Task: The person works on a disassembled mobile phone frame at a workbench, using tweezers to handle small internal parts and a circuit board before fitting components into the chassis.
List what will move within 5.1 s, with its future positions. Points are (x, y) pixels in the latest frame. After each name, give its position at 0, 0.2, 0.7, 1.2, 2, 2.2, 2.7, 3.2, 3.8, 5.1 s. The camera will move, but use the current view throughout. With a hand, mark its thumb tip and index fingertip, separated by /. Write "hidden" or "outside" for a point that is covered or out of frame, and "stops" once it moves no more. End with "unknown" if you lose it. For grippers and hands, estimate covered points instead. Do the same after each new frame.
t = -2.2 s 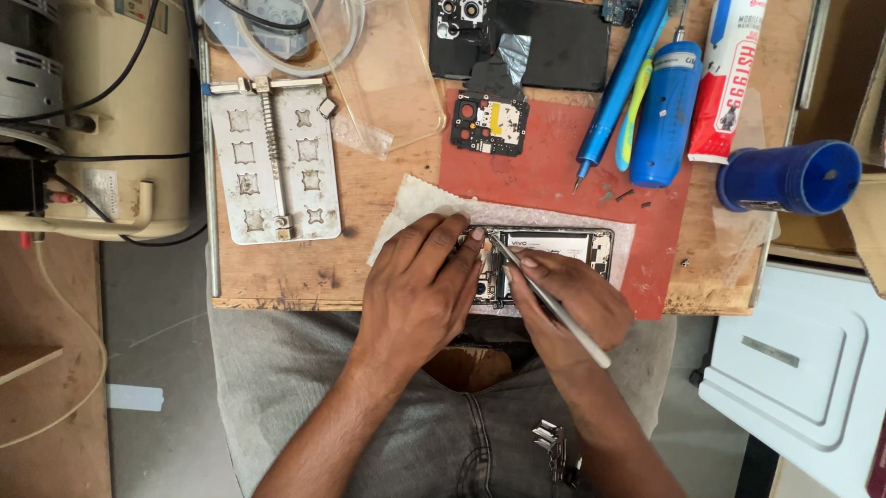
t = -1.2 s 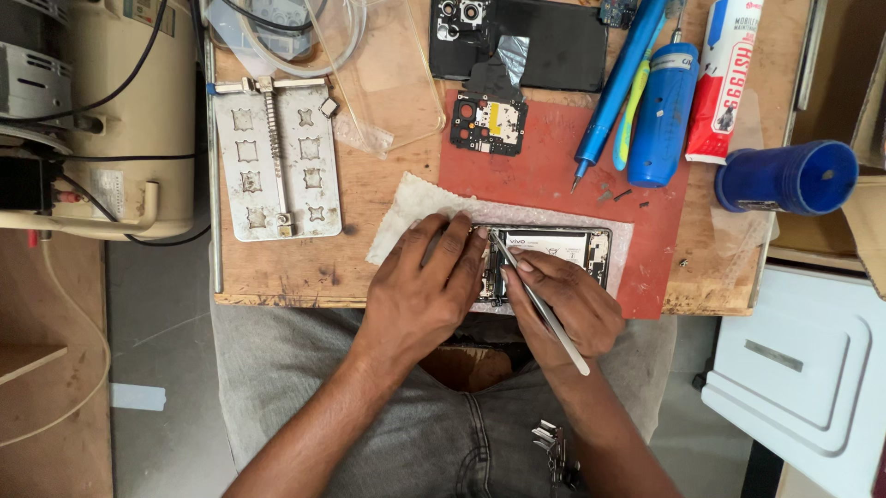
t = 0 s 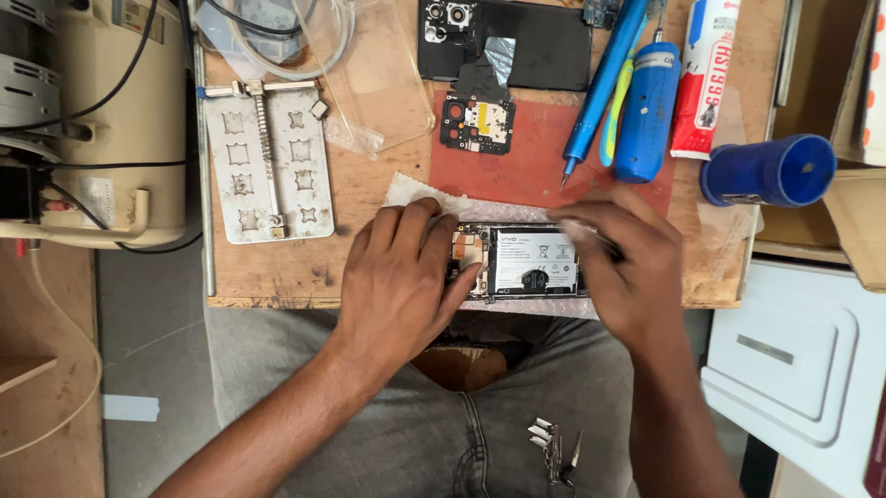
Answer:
metal tweezers: (595, 235) (542, 220) (566, 200) (564, 192) (562, 188) (562, 188) (554, 188) stops
left hand: (466, 268)/(446, 217) (483, 272)/(456, 221) (497, 251)/(476, 212) (500, 236)/(495, 208) (496, 226)/(492, 220) (484, 227)/(489, 216) (481, 223)/(485, 214) (486, 223)/(479, 192) (488, 221)/(480, 188) (491, 218)/(484, 194)
right hand: (572, 227)/(562, 215) (523, 233)/(522, 204) (530, 236)/(531, 222) (529, 225)/(531, 212) (525, 221)/(530, 210) (525, 222)/(530, 211) (518, 222)/(522, 208) (518, 223)/(523, 210) (517, 223)/(525, 210) (513, 218)/(520, 201)

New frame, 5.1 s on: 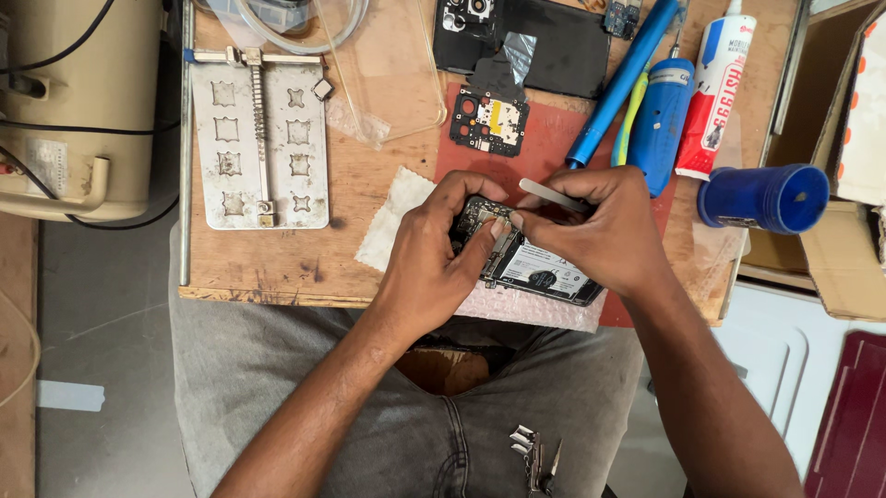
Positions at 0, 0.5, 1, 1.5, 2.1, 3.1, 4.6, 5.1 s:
opened phone chassis with battery: (526, 256) (527, 256) (527, 257) (528, 258) (528, 257) (526, 258) (518, 251) (506, 248)
metal tweezers: (559, 198) (559, 199) (558, 200) (558, 202) (558, 203) (555, 203) (534, 271) (500, 288)
left hand: (498, 221)/(493, 195) (497, 221)/(494, 198) (497, 220)/(494, 197) (493, 222)/(495, 199) (494, 223)/(495, 200) (490, 220)/(491, 199) (486, 288)/(485, 244) (475, 278)/(482, 243)
right hand: (517, 222)/(525, 205) (518, 224)/(521, 205) (518, 226)/(520, 206) (518, 228)/(519, 207) (517, 226)/(517, 208) (516, 226)/(516, 207) (509, 247)/(514, 231) (527, 264)/(509, 234)

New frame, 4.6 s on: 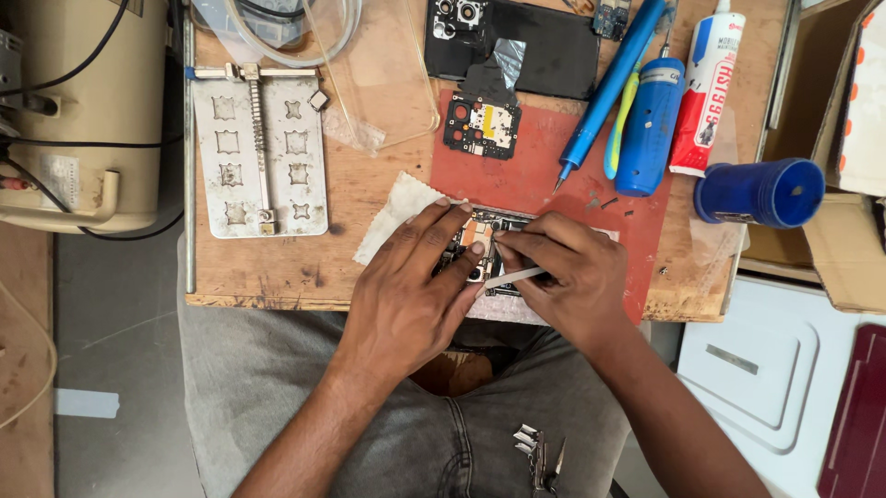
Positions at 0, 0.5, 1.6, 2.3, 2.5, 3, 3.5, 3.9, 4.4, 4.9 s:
opened phone chassis with battery: (509, 255) (497, 252) (498, 243) (531, 264) (530, 263) (514, 257) (513, 257) (519, 261) (518, 266) (523, 270)
metal tweezers: (526, 274) (494, 291) (492, 306) (654, 249) stops
left hand: (479, 292)/(476, 249) (468, 282)/(474, 248) (469, 290)/(481, 247) (464, 305)/(494, 248) (462, 300)/(487, 230) (455, 290)/(471, 218) (445, 289)/(470, 216) (445, 291)/(472, 217) (466, 305)/(478, 220) (462, 292)/(489, 247)
right hand: (501, 250)/(505, 235) (520, 267)/(501, 238) (511, 285)/(501, 260) (645, 254)/(658, 230) (556, 300)/(567, 276) (500, 294)/(496, 280) (494, 310)/(496, 295) (518, 300)/(502, 276) (521, 310)/(532, 250) (539, 314)/(545, 264)

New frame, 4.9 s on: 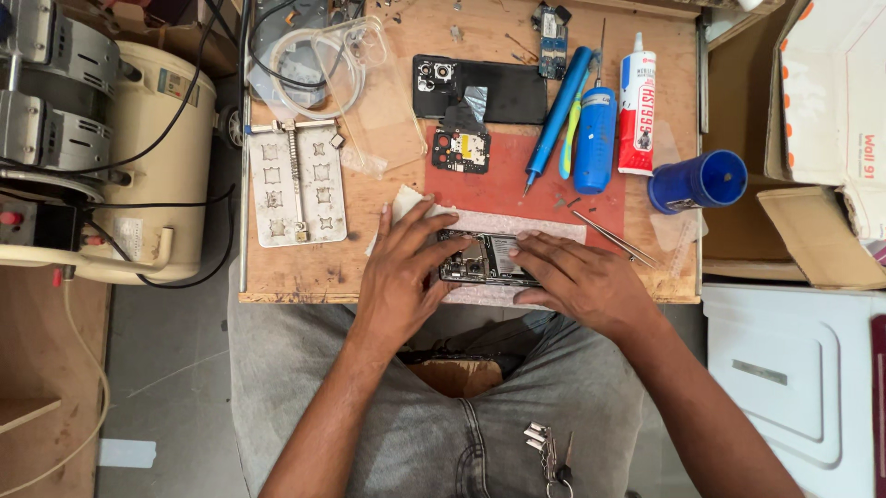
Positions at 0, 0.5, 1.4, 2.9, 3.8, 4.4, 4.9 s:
left hand: (454, 284)/(469, 240) (496, 258)/(489, 240) (488, 239)/(481, 230) stops
right hand: (522, 297)/(518, 251) (533, 278)/(540, 247) (521, 266)/(529, 238) stops

